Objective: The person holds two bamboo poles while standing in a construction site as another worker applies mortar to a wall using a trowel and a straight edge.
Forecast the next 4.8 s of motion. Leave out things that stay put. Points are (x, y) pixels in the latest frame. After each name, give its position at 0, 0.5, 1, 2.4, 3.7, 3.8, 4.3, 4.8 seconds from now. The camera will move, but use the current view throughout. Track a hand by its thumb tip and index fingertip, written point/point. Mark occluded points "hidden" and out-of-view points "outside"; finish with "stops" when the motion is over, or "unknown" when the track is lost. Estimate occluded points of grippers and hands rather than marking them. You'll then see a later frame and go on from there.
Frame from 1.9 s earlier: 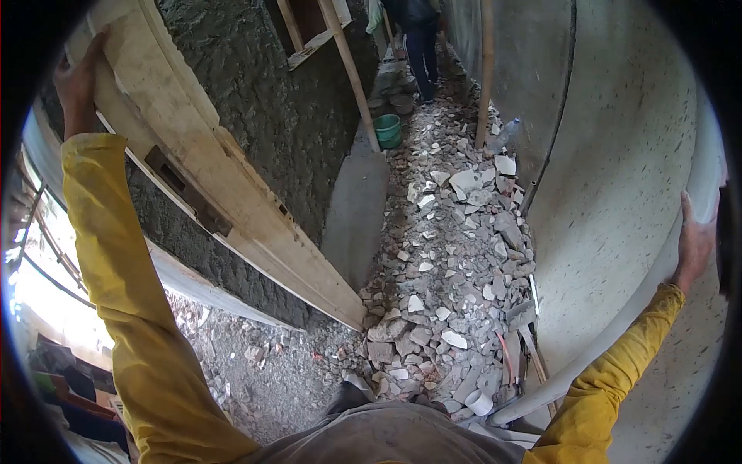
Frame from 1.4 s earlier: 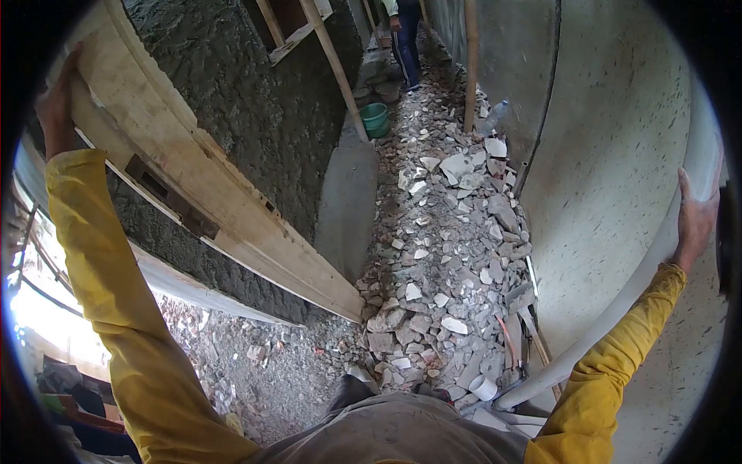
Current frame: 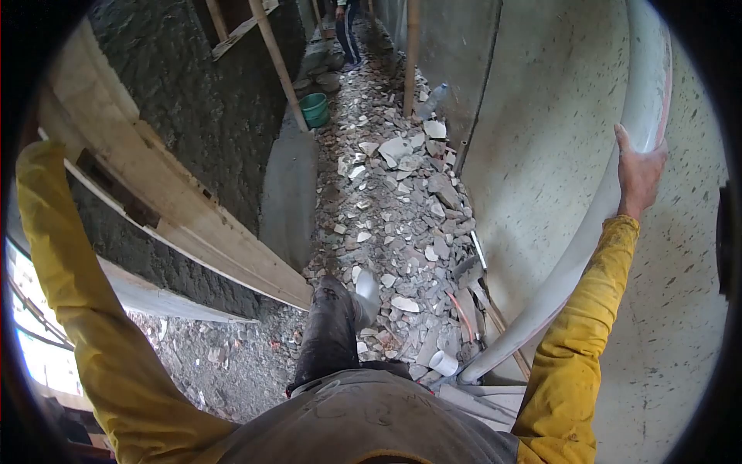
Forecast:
right hand: (620, 126)/(662, 140) (614, 122)/(655, 130) (654, 167)/(668, 183) (454, 98)/(455, 102) (408, 67)/(407, 68) (414, 63)/(412, 63) outside outside

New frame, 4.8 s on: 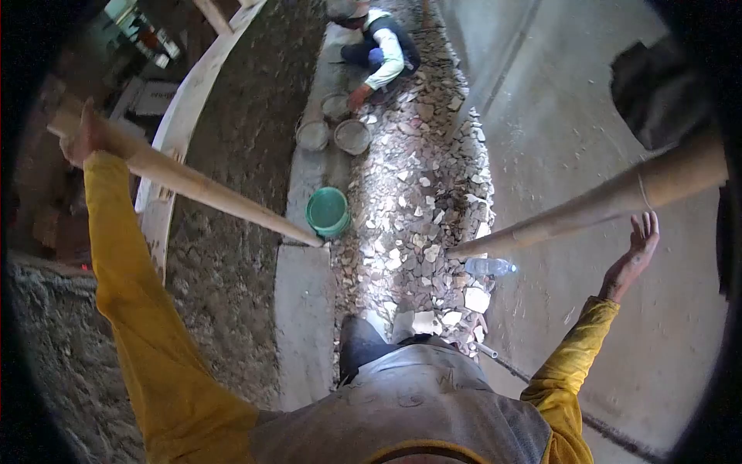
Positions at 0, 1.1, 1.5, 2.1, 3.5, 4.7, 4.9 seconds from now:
right hand: (653, 235)/(650, 214) (625, 179)/(637, 182) stops

